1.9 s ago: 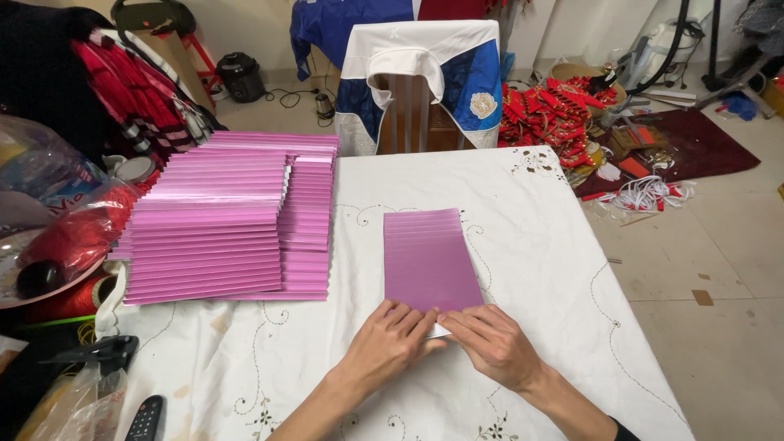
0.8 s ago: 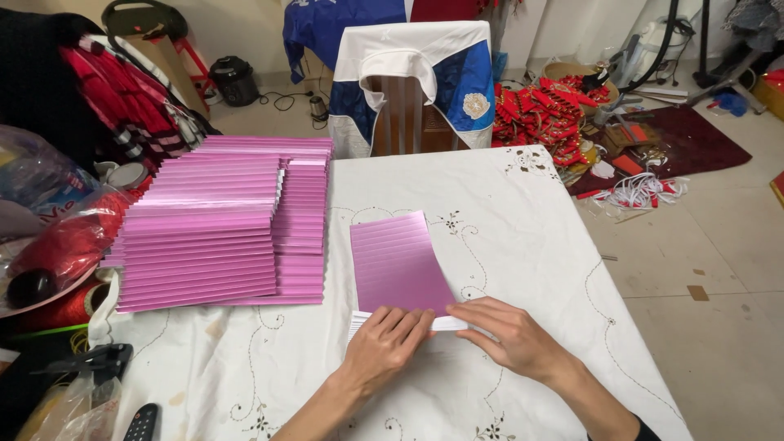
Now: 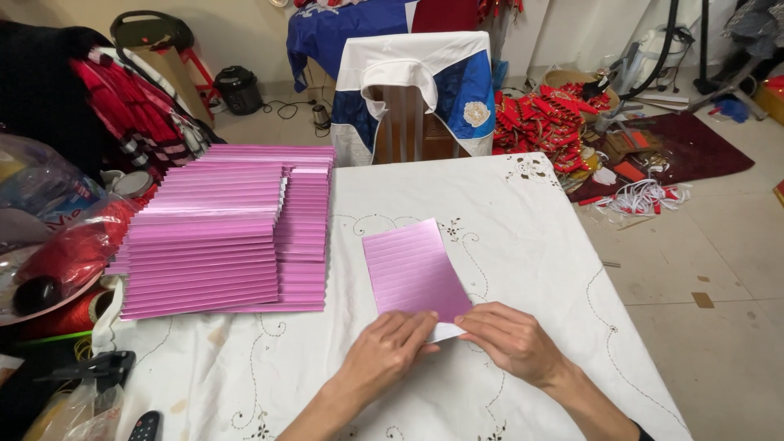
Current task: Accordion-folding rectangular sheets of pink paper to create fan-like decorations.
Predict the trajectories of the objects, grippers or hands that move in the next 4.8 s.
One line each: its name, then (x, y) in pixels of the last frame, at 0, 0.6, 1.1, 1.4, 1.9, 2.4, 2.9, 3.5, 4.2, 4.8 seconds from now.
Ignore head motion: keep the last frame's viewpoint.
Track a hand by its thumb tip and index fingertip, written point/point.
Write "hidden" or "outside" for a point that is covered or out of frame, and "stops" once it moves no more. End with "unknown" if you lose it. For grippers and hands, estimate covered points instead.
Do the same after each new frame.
partly pleated pink paper sheet with white back: (414, 279) (424, 274) (435, 273) (435, 272) (434, 272) (433, 278) (408, 299) (443, 304) (432, 286) (439, 289)
left hand: (438, 343)/(436, 320) (432, 337)/(432, 318) (429, 337)/(431, 318) (418, 325)/(424, 320) (431, 342)/(434, 314) (427, 341)/(427, 325) (435, 342)/(430, 348) (444, 345)/(409, 361) (425, 316)/(395, 332) (432, 305)/(407, 326)
right hand: (460, 336)/(454, 323) (470, 326)/(454, 321) (458, 332)/(447, 323) (456, 334)/(439, 321) (456, 329)/(451, 319) (453, 338)/(447, 326) (449, 347)/(444, 342) (448, 364)/(433, 366) (456, 346)/(456, 336) (452, 347)/(454, 339)

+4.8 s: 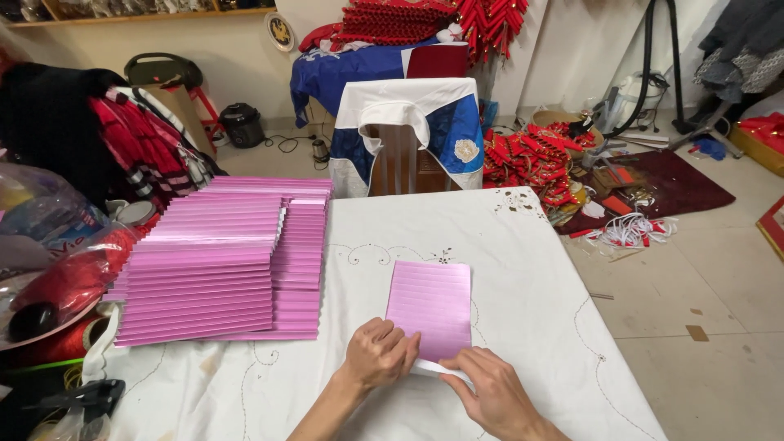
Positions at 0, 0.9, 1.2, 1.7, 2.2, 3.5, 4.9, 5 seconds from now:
partly pleated pink paper sheet with white back: (430, 316) (421, 306) (412, 303) (413, 300) (414, 294) (420, 291) (414, 322) (418, 321)
left hand: (423, 332)/(399, 353) (418, 330)/(397, 353) (416, 333)/(400, 359) (423, 335)/(403, 356) (417, 325)/(407, 342) (423, 327)/(418, 329) unknown
right hand: (443, 374)/(445, 367) (444, 358)/(443, 353) (419, 319)/(433, 341) (427, 320)/(434, 352) (432, 318)/(447, 346) (423, 327)/(434, 326) (450, 373)/(442, 376) (444, 387)/(440, 387)

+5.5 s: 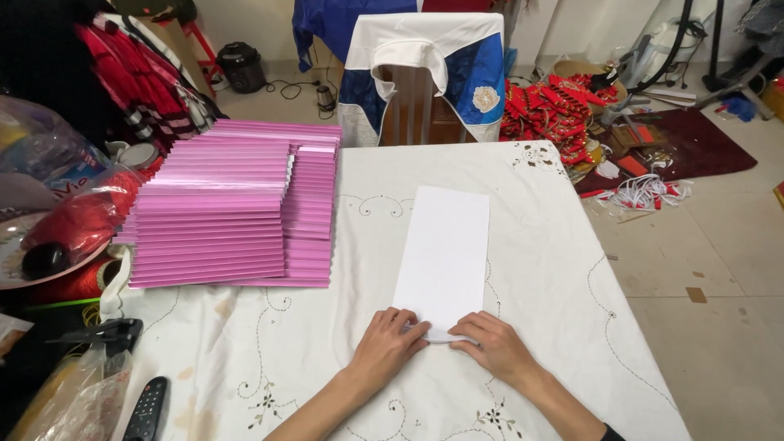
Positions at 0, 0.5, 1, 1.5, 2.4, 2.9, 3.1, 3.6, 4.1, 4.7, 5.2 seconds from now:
partly pleated pink paper sheet with white back: (443, 263) (440, 262) (437, 258) (437, 257) (437, 255) (442, 259) (442, 261) (433, 269) (436, 245) (451, 262) (452, 266)
left hand: (424, 339)/(424, 328) (413, 335)/(424, 327) (399, 325)/(420, 315) (411, 330)/(421, 316) (410, 322)/(428, 309) (431, 332)/(433, 299) (431, 329)/(441, 301) (425, 316)/(437, 303) (450, 270)/(421, 269) (439, 289)/(404, 283) (424, 294)/(399, 291)
right hand: (450, 345)/(451, 335) (452, 342)/(450, 330) (456, 333)/(450, 319) (456, 330)/(451, 322) (459, 329)/(456, 318) (462, 322)/(454, 315) (466, 322)/(454, 314) (454, 342)/(455, 309) (462, 272)/(463, 265) (474, 285)/(484, 276) (504, 289)/(479, 268)

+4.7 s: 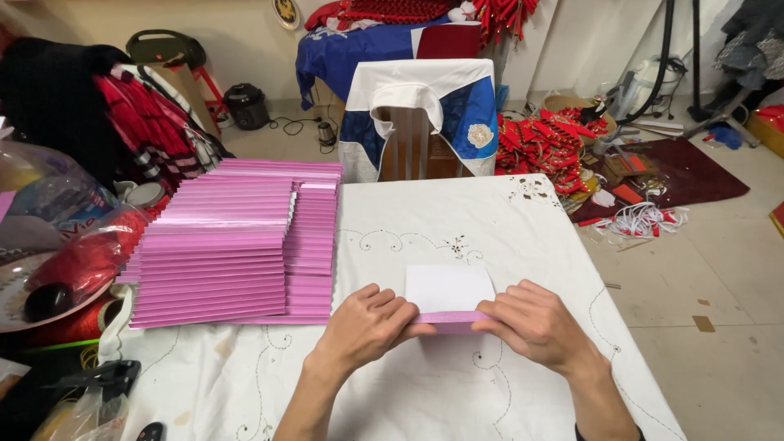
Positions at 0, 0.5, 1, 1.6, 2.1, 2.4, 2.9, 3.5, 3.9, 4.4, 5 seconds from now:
partly pleated pink paper sheet with white back: (450, 301) (450, 306) (462, 272) (460, 244) (436, 307) (433, 305) (434, 300) (434, 282) (431, 289) (428, 281) (426, 283)
left hand: (438, 329)/(403, 323) (423, 334)/(398, 331) (418, 296)/(408, 291) (485, 333)/(463, 311) (438, 400)/(427, 381) (431, 397)/(432, 383) (430, 386)/(425, 379) (429, 359)/(438, 324) (440, 331)/(432, 307) (420, 314)/(426, 307) (425, 306)/(424, 302)
right hand: (473, 325)/(482, 315) (502, 328)/(476, 308) (507, 281)/(512, 269) (475, 288)/(482, 297) (460, 383)/(458, 378) (459, 400)/(456, 380) (465, 384)/(467, 378) (462, 346)/(456, 340) (455, 333)/(446, 305) (446, 319)/(444, 306) (471, 314)/(467, 301)

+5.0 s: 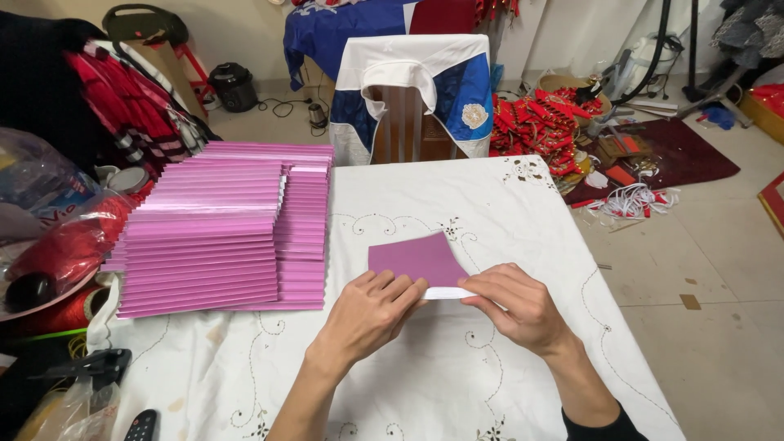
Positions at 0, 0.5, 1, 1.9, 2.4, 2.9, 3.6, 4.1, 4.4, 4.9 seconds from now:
partly pleated pink paper sheet with white back: (419, 267) (415, 267) (407, 260) (424, 277) (420, 279) (441, 269) (437, 227) (429, 289) (418, 303) (421, 303)
left hand: (418, 290)/(417, 286) (420, 294)/(421, 290) (427, 291)/(419, 284) (437, 309)/(426, 286) (453, 320)/(429, 312) (437, 304)/(416, 301) (482, 324)/(461, 298) (428, 361)/(432, 359) (426, 382)/(418, 376) (409, 378)/(424, 364)
right hand: (465, 299)/(461, 285) (491, 300)/(465, 289) (466, 295)/(459, 280) (459, 305)/(454, 285) (467, 313)/(457, 299) (473, 290)/(469, 274) (471, 282)/(480, 291) (471, 364)/(464, 346) (463, 373)/(447, 366) (450, 379)/(449, 365)

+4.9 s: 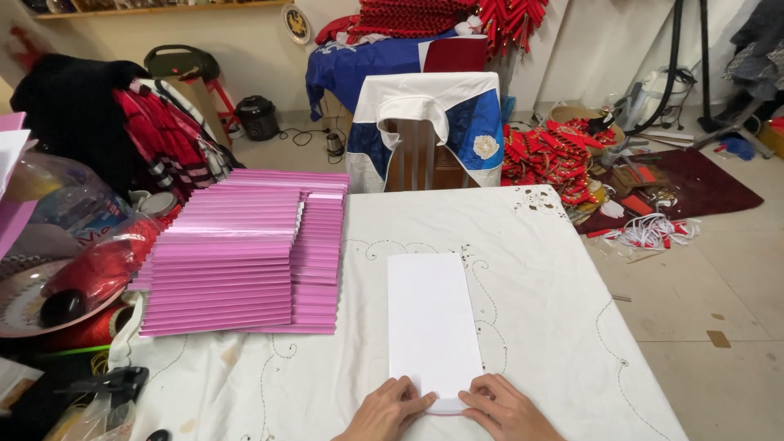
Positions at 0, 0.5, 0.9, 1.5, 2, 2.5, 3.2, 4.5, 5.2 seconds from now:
left hand: (421, 408)/(437, 394) (418, 401)/(427, 383) (434, 401)/(434, 387) (427, 382)/(426, 397) (438, 400)/(434, 393) (425, 423)/(428, 392) (403, 408)/(423, 397) (404, 410)/(417, 400) (423, 404)/(440, 384)
right hand: (463, 411)/(461, 396) (467, 397)/(457, 392) (465, 404)/(463, 395) (451, 411)/(449, 387) (451, 407)/(448, 386) (460, 414)/(451, 391) (479, 393)/(453, 389) (465, 407)/(455, 393) (473, 396)/(461, 377)

